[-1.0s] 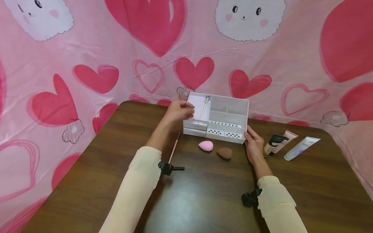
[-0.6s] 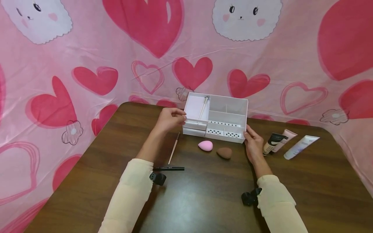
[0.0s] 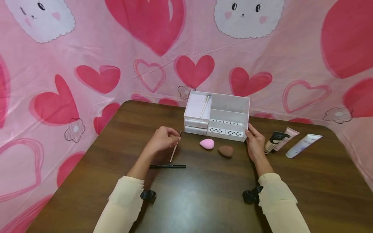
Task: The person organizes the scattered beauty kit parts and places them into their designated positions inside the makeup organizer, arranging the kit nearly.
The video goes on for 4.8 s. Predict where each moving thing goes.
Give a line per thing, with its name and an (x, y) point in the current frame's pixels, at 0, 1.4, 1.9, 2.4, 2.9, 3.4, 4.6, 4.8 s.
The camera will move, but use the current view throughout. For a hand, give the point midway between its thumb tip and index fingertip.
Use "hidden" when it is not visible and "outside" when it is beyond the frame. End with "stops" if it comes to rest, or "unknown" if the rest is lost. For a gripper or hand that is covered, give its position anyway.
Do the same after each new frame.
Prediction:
thin wooden-handled brush with dark tip: (175, 147) (176, 147) (175, 148) (178, 144) (178, 138) (179, 133) (189, 111) (191, 106)
left hand: (179, 139) (174, 156) (174, 155) (176, 151) (177, 143) (177, 139) (187, 117) (190, 112)

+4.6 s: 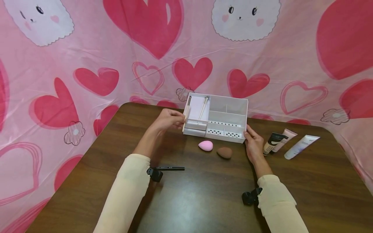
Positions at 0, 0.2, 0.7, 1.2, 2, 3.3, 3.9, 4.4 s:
thin wooden-handled brush with dark tip: (187, 113) (190, 108) (193, 105) (195, 105) (198, 107) (190, 107) stops
left hand: (186, 119) (188, 113) (193, 109) (194, 110) (196, 113) (194, 107) (186, 109) (184, 111)

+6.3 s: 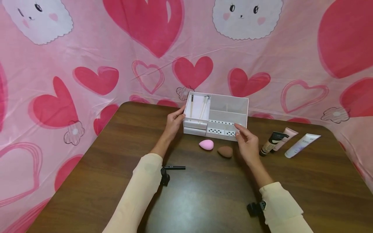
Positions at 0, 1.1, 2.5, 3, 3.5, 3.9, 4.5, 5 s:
black makeup pencil: (169, 168) (169, 168) (167, 167) (170, 166) (182, 161) (189, 156) (209, 139) (220, 126)
right hand: (237, 129) (182, 164) (178, 171) (185, 170) (194, 167) (203, 162) (221, 145) (231, 134)

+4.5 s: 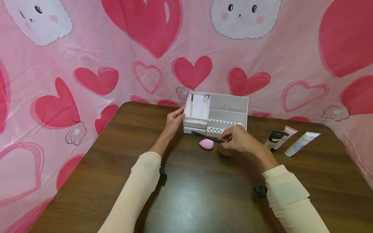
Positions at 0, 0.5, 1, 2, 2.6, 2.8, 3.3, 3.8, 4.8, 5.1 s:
black makeup pencil: (209, 138) (220, 125) (224, 118) (223, 113) (223, 116) (223, 117) (224, 118) (224, 119) (220, 121) (220, 121)
right hand: (221, 144) (231, 133) (235, 126) (233, 120) (233, 121) (234, 121) (234, 122) (234, 122) (229, 117) (229, 118)

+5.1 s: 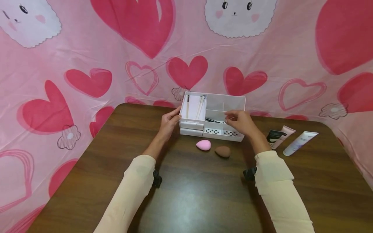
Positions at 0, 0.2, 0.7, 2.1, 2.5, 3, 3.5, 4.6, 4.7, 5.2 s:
pink makeup sponge: (203, 145) (203, 145) (203, 145) (204, 144) (204, 143) (206, 141) (211, 132) stops
right hand: (226, 118) (225, 120) (219, 128) (206, 145) (207, 144) (209, 142) (215, 132) stops

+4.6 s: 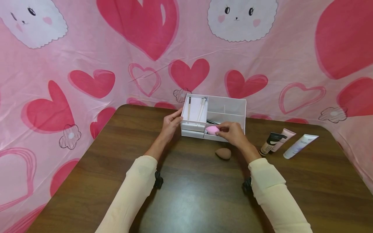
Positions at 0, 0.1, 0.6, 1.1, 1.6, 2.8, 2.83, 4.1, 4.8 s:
brown makeup sponge: (223, 153) (223, 153) (223, 153) (223, 153) (223, 153) (223, 153) (223, 153) (225, 150) (230, 134)
right hand: (217, 131) (216, 131) (216, 131) (216, 132) (216, 132) (221, 137) (221, 138) (230, 153) (235, 135)

